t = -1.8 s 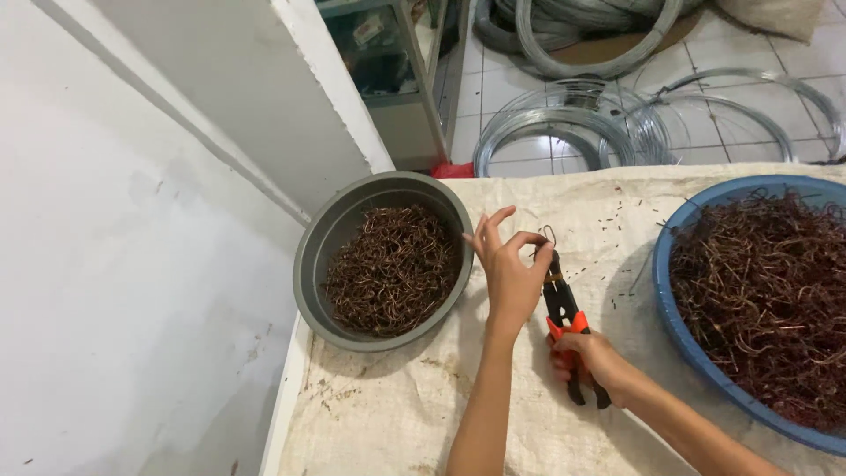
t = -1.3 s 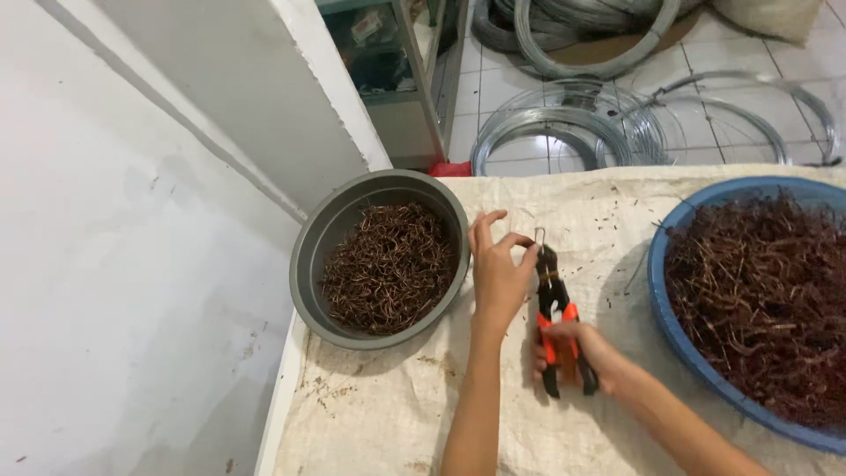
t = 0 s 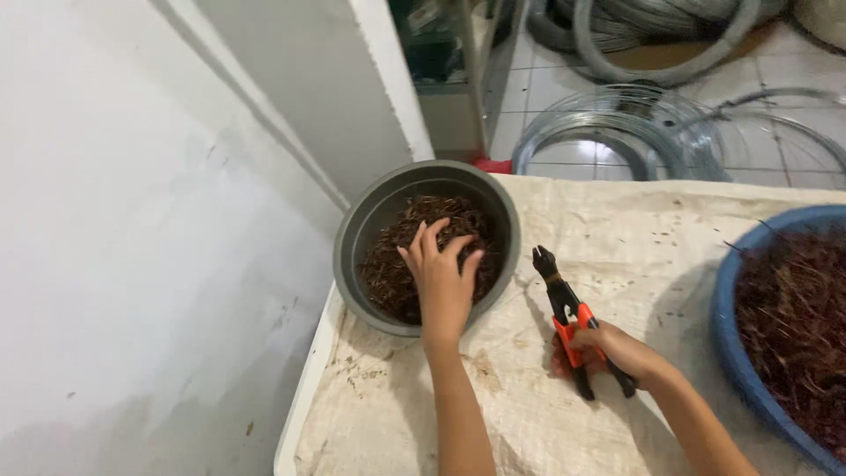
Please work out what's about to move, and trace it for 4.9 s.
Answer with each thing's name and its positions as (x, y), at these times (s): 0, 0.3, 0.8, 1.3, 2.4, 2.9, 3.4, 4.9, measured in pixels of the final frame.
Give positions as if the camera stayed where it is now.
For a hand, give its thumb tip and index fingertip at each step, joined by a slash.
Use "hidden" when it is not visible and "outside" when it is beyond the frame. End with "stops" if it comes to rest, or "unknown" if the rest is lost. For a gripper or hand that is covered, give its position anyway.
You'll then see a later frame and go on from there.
orange and black wire cutters: (568, 311) (549, 324) (558, 328) stops
left hand: (481, 250)/(475, 241) (455, 277)/(454, 262) (457, 265)/(453, 262) (452, 252)/(447, 253) (564, 237)/(564, 225) (608, 252)/(608, 243) (446, 278)/(434, 270) (430, 262)/(426, 263)
right hand: (554, 346)/(549, 342) (565, 344)/(570, 345) (558, 305)/(565, 292) (491, 245)/(485, 230) (596, 263)/(591, 258) (606, 270)/(604, 267) (466, 278)/(467, 264) (470, 252)/(473, 247)

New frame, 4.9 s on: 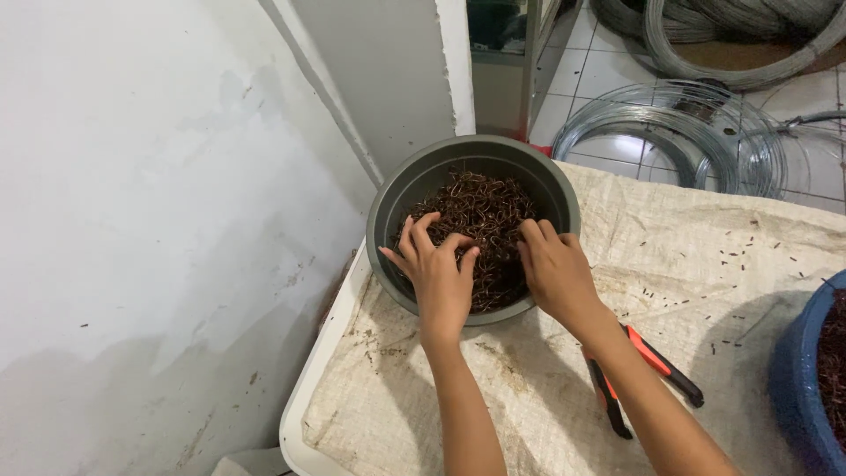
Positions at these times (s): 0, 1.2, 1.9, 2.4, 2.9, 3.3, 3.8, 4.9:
left hand: (477, 249)/(472, 249) (488, 254)/(481, 243) (478, 266)/(476, 259) (475, 264)/(468, 257) (465, 259)/(463, 256) (467, 268)/(460, 257) (466, 252)/(457, 246) (454, 250)/(450, 236)
right hand: (519, 244)/(523, 239) (512, 264)/(520, 253) (515, 264)/(523, 245) (494, 298)/(503, 289) (497, 265)/(500, 263) (498, 261)/(500, 259) (496, 258)/(503, 233) (518, 237)/(512, 240)

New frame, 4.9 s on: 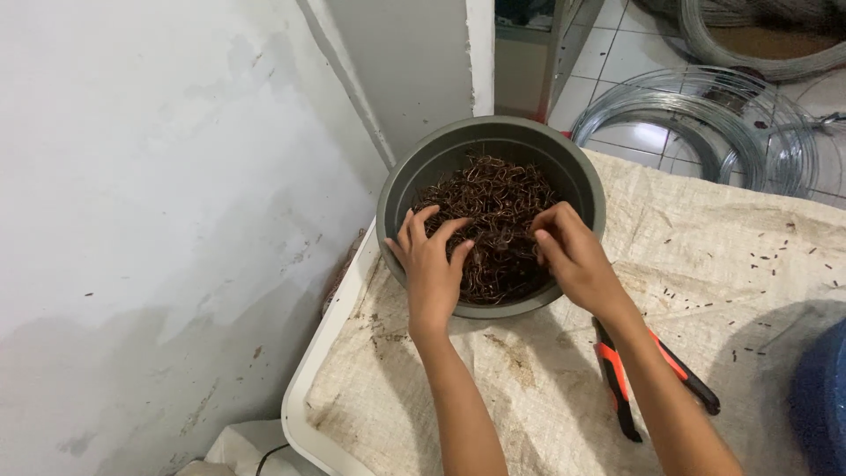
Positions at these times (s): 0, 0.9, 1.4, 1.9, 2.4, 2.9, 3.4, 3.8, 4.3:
bent brown wire piece: hidden hidden hidden hidden hidden (531, 248) (726, 290) hidden hidden
left hand: (471, 239)/(468, 223) (484, 229)/(479, 230) (473, 232)/(462, 225) (475, 232)/(463, 224) (503, 245)/(497, 244) (526, 245)/(522, 243) (716, 306)/(710, 296) outside (698, 329)/(689, 283)
right hand: (541, 229)/(534, 231) (540, 220)/(535, 213) (528, 263)/(525, 246) (520, 256)/(525, 241) (529, 240)/(529, 236) (536, 247)/(541, 241) (743, 328)/(754, 316) outside (697, 334)/(711, 306)

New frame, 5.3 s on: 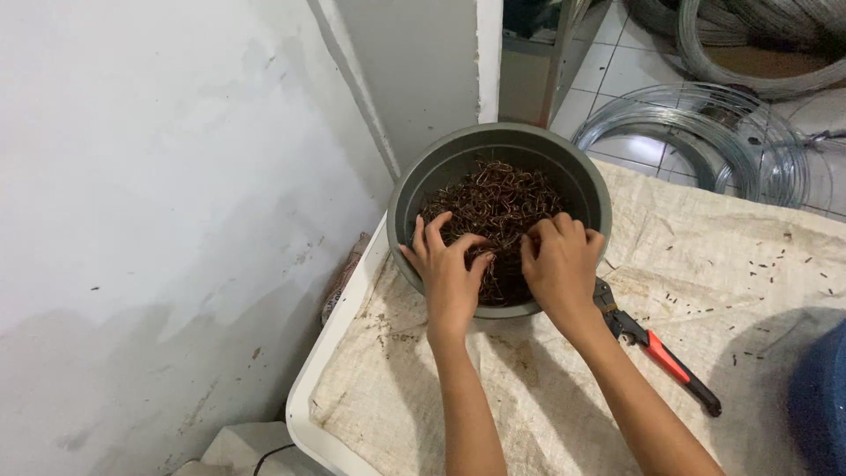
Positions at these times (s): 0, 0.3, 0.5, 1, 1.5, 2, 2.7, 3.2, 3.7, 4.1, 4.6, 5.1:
bent brown wire piece: hidden hidden hidden hidden hidden (517, 235) outside hidden hidden hidden hidden hidden
left hand: (491, 252)/(484, 244) (499, 257)/(491, 258) (497, 251)/(491, 251) (487, 244)/(482, 244) (497, 263)/(496, 257) (511, 233)/(498, 237) outside (836, 340)/(838, 316) (522, 257)/(509, 247) (517, 255)/(506, 245) (502, 233)/(493, 216) (512, 229)/(509, 226)
right hand: (527, 239)/(536, 239) (531, 228)/(536, 232) (524, 233)/(533, 236) (509, 249)/(512, 242) (520, 238)/(524, 239) (531, 231)/(536, 229) outside outside (564, 260)/(566, 254) (559, 254)/(560, 248) (551, 229)/(558, 223) (534, 232)/(537, 231)

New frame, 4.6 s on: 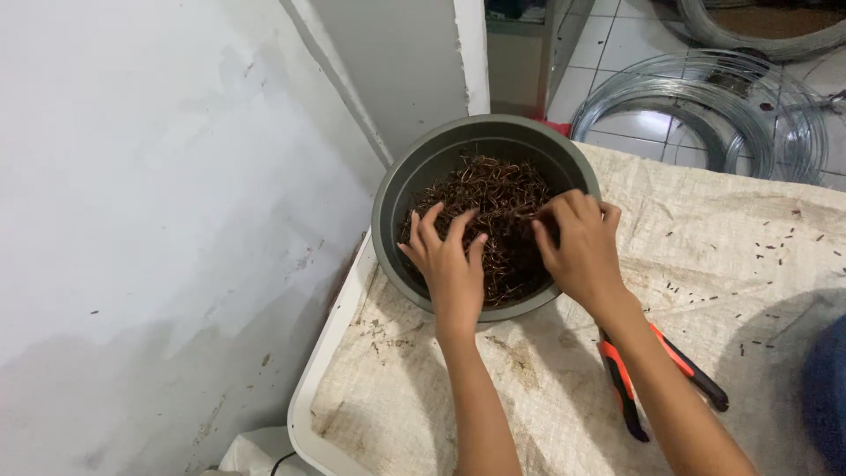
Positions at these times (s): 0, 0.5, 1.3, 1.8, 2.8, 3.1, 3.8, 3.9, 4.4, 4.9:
left hand: (485, 232)/(476, 216) (493, 229)/(491, 226) (452, 233)/(414, 213) (470, 244)/(458, 227) (512, 232)/(499, 221) (499, 225)/(490, 223) (448, 265)/(438, 254) (443, 264)/(434, 254) (442, 258)/(434, 251) (455, 244)/(450, 245)
right hand: (537, 224)/(545, 217) (520, 229)/(523, 227) (516, 257)/(516, 244) (501, 258)/(502, 243) (542, 213)/(532, 203) (531, 219)/(520, 208) (504, 247)/(515, 240) (500, 254)/(496, 233) (494, 248)/(484, 239) (487, 246)/(478, 234)

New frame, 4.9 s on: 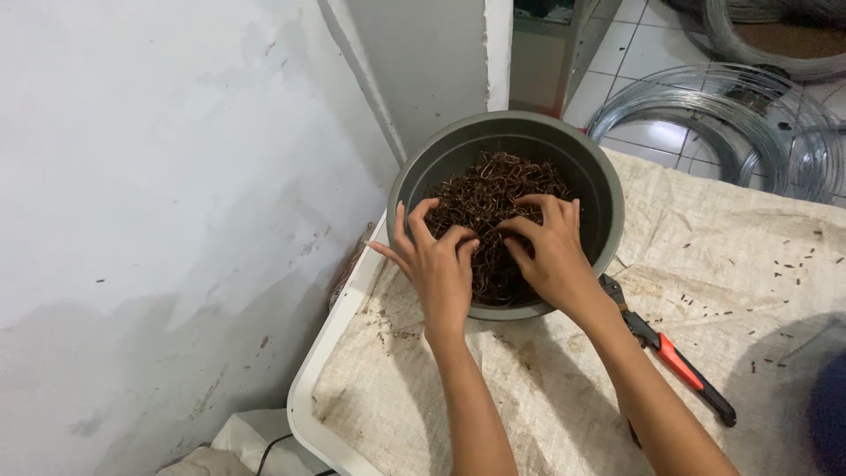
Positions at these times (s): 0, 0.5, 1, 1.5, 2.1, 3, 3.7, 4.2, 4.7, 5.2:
orange and black wire cutters: (642, 332) (642, 332) (642, 332) (642, 332) (642, 332) (642, 332) (641, 336) (654, 326) (667, 318) (677, 325)
bent brown wire piece: hidden hidden hidden (573, 248) (713, 301) (698, 268) (701, 268) (711, 275) (685, 264) (681, 262)
left hand: (478, 236)/(473, 237) (496, 216)/(483, 222) (495, 212)/(486, 220) (566, 226)/(556, 233) (736, 288)/(719, 282) (682, 271)/(670, 272) (680, 269)/(667, 272) (689, 277)/(671, 274) (669, 265)/(651, 268) (665, 264)/(649, 267)
right hand: (509, 241)/(501, 228) (500, 237)/(501, 218) (517, 228)/(523, 224) (578, 263)/(575, 262) (714, 287)/(721, 284) (723, 286)/(709, 281) (633, 398)/(716, 352) (675, 347)/(679, 348) (657, 336)/(688, 307) (690, 350)/(686, 323)

